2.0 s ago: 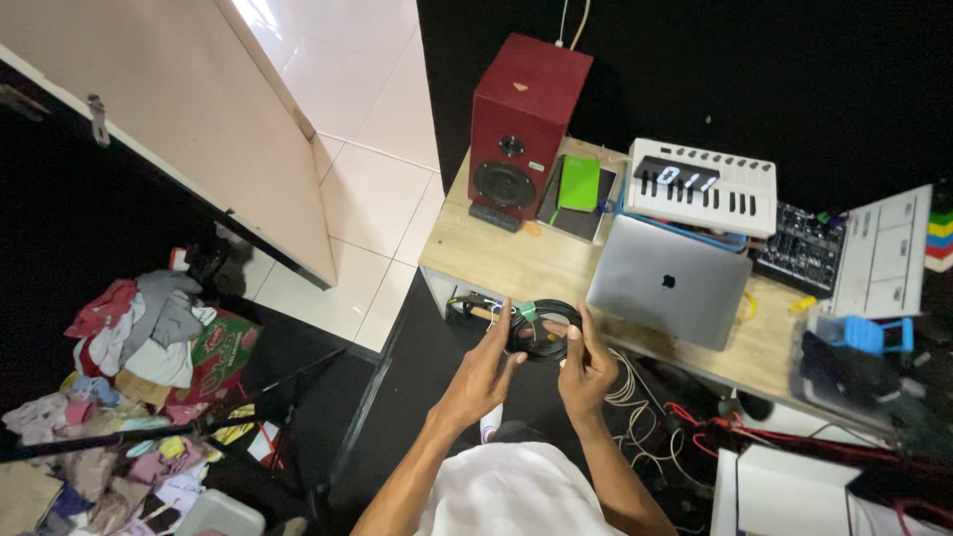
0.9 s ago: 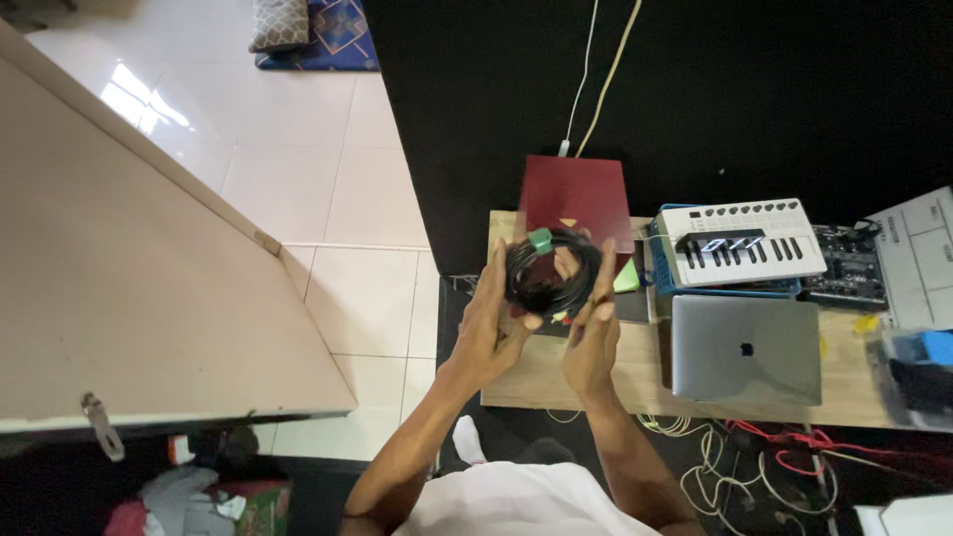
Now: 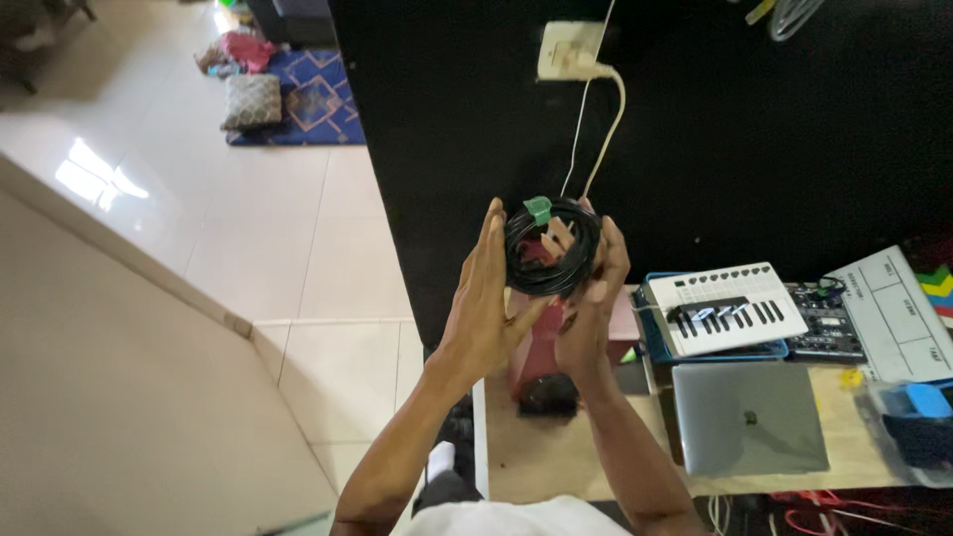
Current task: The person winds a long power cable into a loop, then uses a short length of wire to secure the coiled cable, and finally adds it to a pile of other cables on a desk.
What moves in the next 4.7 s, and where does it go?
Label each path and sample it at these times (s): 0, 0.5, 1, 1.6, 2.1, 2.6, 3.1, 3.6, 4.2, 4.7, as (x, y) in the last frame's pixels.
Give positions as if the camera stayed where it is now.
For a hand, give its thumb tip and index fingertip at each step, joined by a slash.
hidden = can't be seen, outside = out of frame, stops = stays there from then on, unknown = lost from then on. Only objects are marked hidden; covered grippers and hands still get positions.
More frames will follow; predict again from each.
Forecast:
coiled black cable with green tie: (552, 247) (444, 25) outside outside outside outside stops
left hand: (551, 300)/(492, 215) (485, 134)/(423, 23) (480, 41)/outside (491, 7)/outside (486, 13)/outside outside outside outside outside outside
right hand: (602, 283)/(603, 219) (520, 99)/(540, 37) outside outside outside outside outside outside outside outside

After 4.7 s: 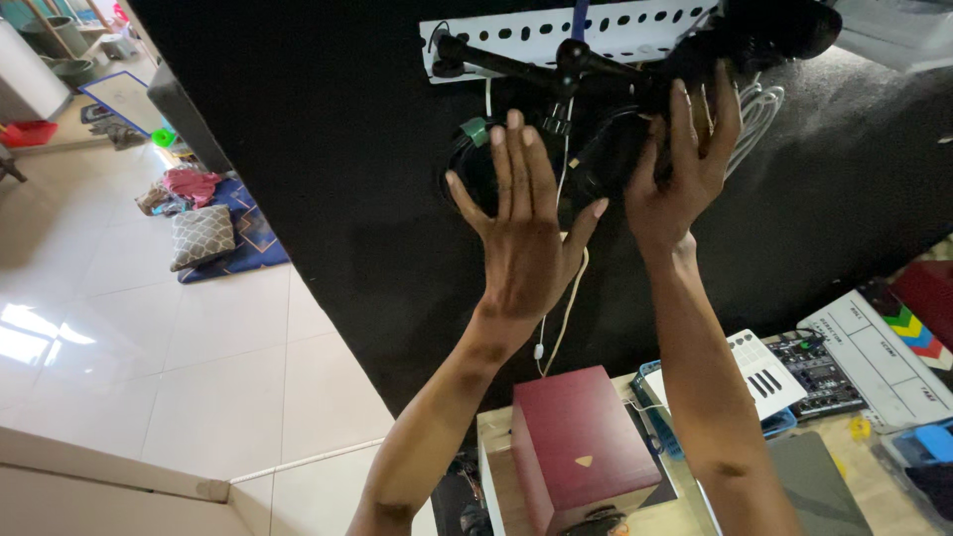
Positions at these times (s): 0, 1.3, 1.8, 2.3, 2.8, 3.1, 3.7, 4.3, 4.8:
coiled black cable with green tie: (476, 164) (500, 158) (500, 157) hidden hidden hidden hidden (511, 138) (511, 138)
black swing-arm lamp: (692, 60) (698, 59) (698, 59) (682, 68) (655, 65) (658, 64) (668, 64) hidden hidden
left hand: (604, 203)/(527, 133) (491, 186)/(466, 137) (497, 189)/(459, 134) (556, 133)/(537, 78) (559, 123)/(533, 68) (560, 124)/(534, 72) (567, 128)/(531, 73) (558, 268)/(523, 218) (531, 401)/(514, 356)
right hand: (664, 122)/(674, 82) (517, 194)/(529, 145) (600, 174)/(607, 149) (679, 88)/(692, 77) (685, 52)/(683, 45) (680, 58)/(674, 55) (688, 67)/(682, 47) (651, 256)/(683, 206) (621, 421)/(631, 380)

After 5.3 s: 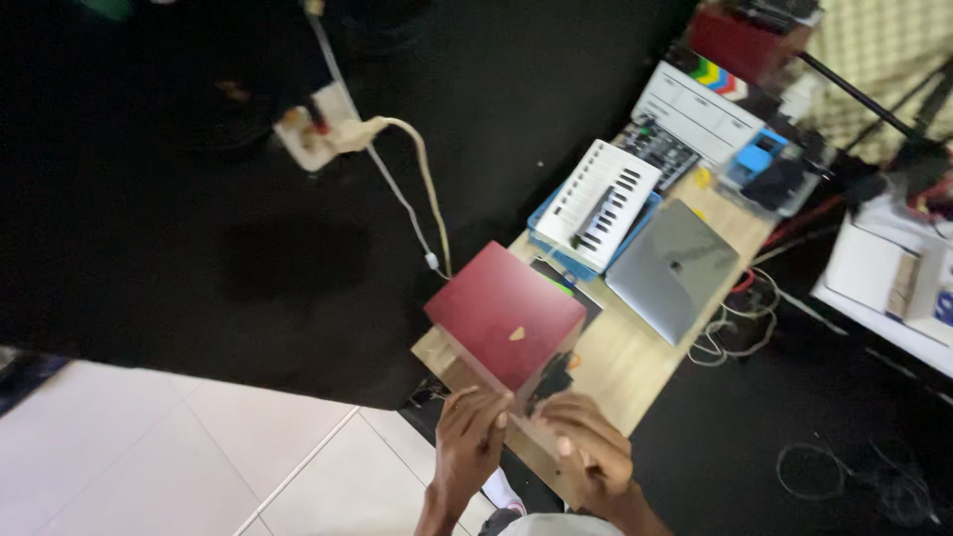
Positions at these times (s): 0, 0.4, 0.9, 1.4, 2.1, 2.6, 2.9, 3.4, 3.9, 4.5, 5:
left hand: (503, 412)/(506, 397) (576, 456)/(583, 447) outside/(813, 529) outside outside outside outside outside outside outside outside
right hand: (555, 433)/(546, 418) outside outside outside outside outside outside outside outside outside outside

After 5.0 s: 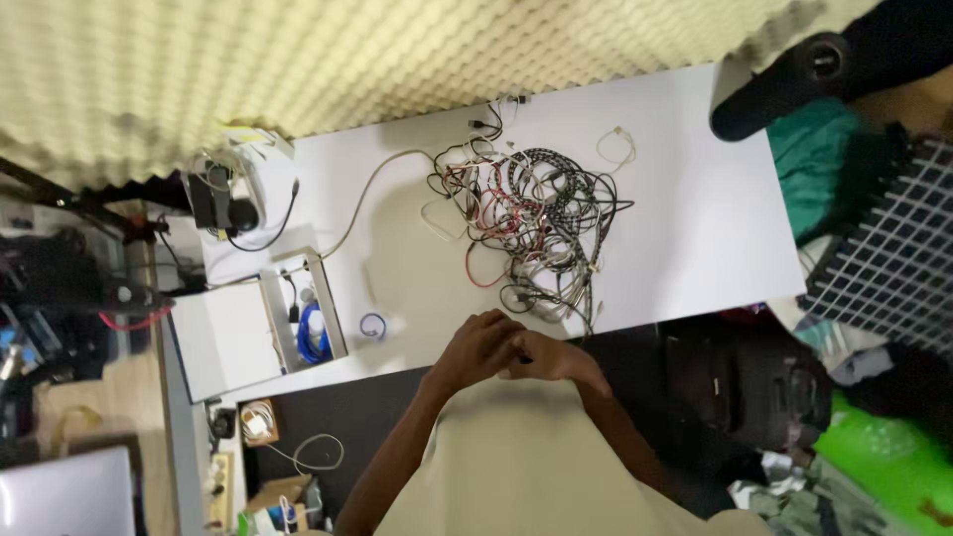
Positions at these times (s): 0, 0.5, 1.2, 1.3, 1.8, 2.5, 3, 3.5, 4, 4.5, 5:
black-and-white braided cable: (551, 194) (551, 194) (551, 194) (551, 194) (551, 194) (551, 194) (551, 194) (551, 194) (551, 194) (551, 194) (441, 263)
thick black cable with plug: (614, 208) (614, 208) (614, 208) (614, 208) (614, 208) (537, 248) (529, 218) (502, 238) (471, 262) (368, 292) (368, 292)
left hand: (518, 343)/(521, 327) (503, 331)/(500, 317) (446, 352)/(444, 342) (445, 354)/(445, 344) (441, 377)/(442, 363) (416, 409)/(415, 397) (414, 413)/(410, 402) (411, 421)/(408, 409) (395, 446)/(393, 430) (389, 452)/(384, 438) (397, 441)/(393, 429)
right hand: (505, 372)/(503, 359) (544, 326)/(525, 315) (515, 292)/(514, 290) (523, 300)/(519, 296) (543, 344)/(536, 333) (497, 267)/(494, 255) (499, 259)/(499, 253) (489, 265)/(487, 261) (478, 290)/(473, 283) (462, 283)/(450, 263) (449, 286)/(440, 270)

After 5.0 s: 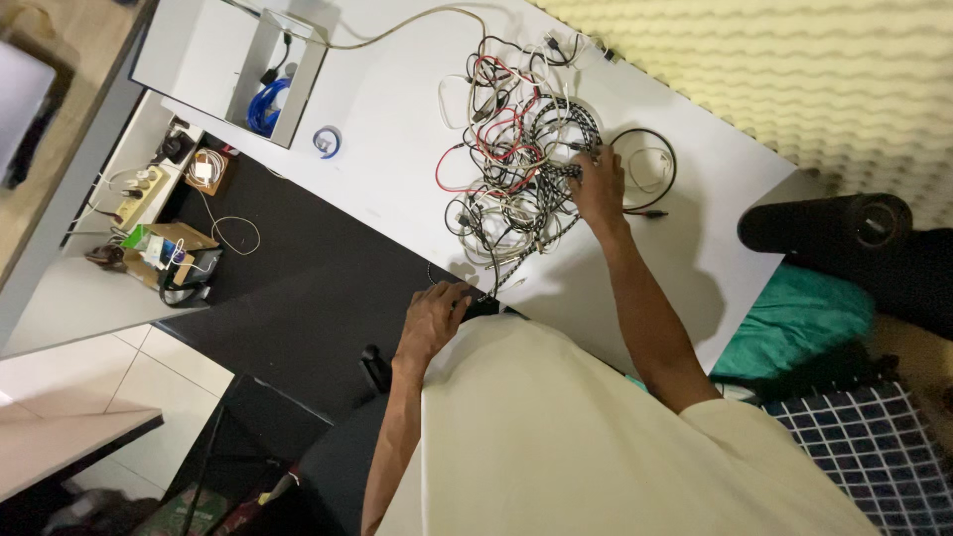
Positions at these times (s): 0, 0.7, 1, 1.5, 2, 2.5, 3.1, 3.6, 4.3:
black-and-white braided cable: (563, 152) (567, 162) (561, 165) (554, 169) (511, 207) (470, 213) (429, 233) (405, 246) (378, 272)
left hand: (467, 299)/(465, 286) (478, 296)/(473, 275) (474, 292)/(469, 273) (474, 280)/(467, 262) (508, 270)/(503, 236) (497, 259)/(490, 232) (436, 260)/(435, 254) (418, 269)/(413, 258) (390, 289)/(390, 281)
right hand: (570, 181)/(573, 160) (573, 172)/(565, 158) (570, 182)/(566, 170) (567, 203)/(564, 185) (557, 256)/(542, 241) (524, 261)/(514, 263) (515, 198)/(506, 169) (478, 258)/(477, 246) (478, 222)/(481, 210)

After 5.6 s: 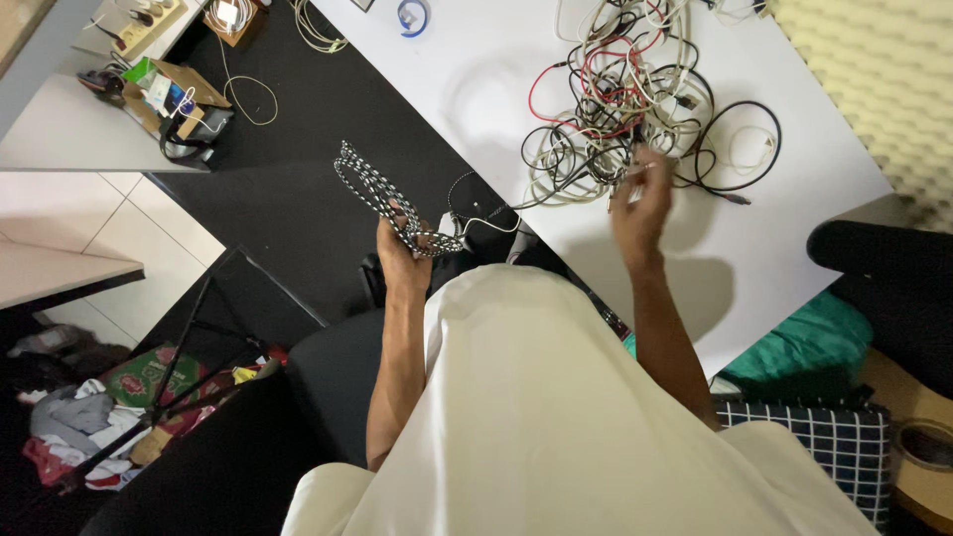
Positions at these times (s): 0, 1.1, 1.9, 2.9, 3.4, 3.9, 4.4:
black-and-white braided cable: (387, 199) (387, 201) (383, 187) (389, 193) (383, 196) (387, 186) (407, 176)
thin black cable: (543, 197) (504, 193) (528, 191) (685, 144) (633, 187) (599, 214) (568, 229)
left hand: (391, 208)/(399, 221) (391, 217)/(399, 213) (391, 211)/(393, 202) (394, 213)/(396, 210) (386, 213)/(397, 220) (395, 206)/(399, 207) (417, 208)/(414, 199)
right hand: (635, 177)/(636, 155) (506, 203)/(511, 198) (539, 193)/(542, 189) (857, 120)/(849, 115) (767, 116)/(781, 106) (518, 213)/(517, 207) (508, 239)/(509, 237)

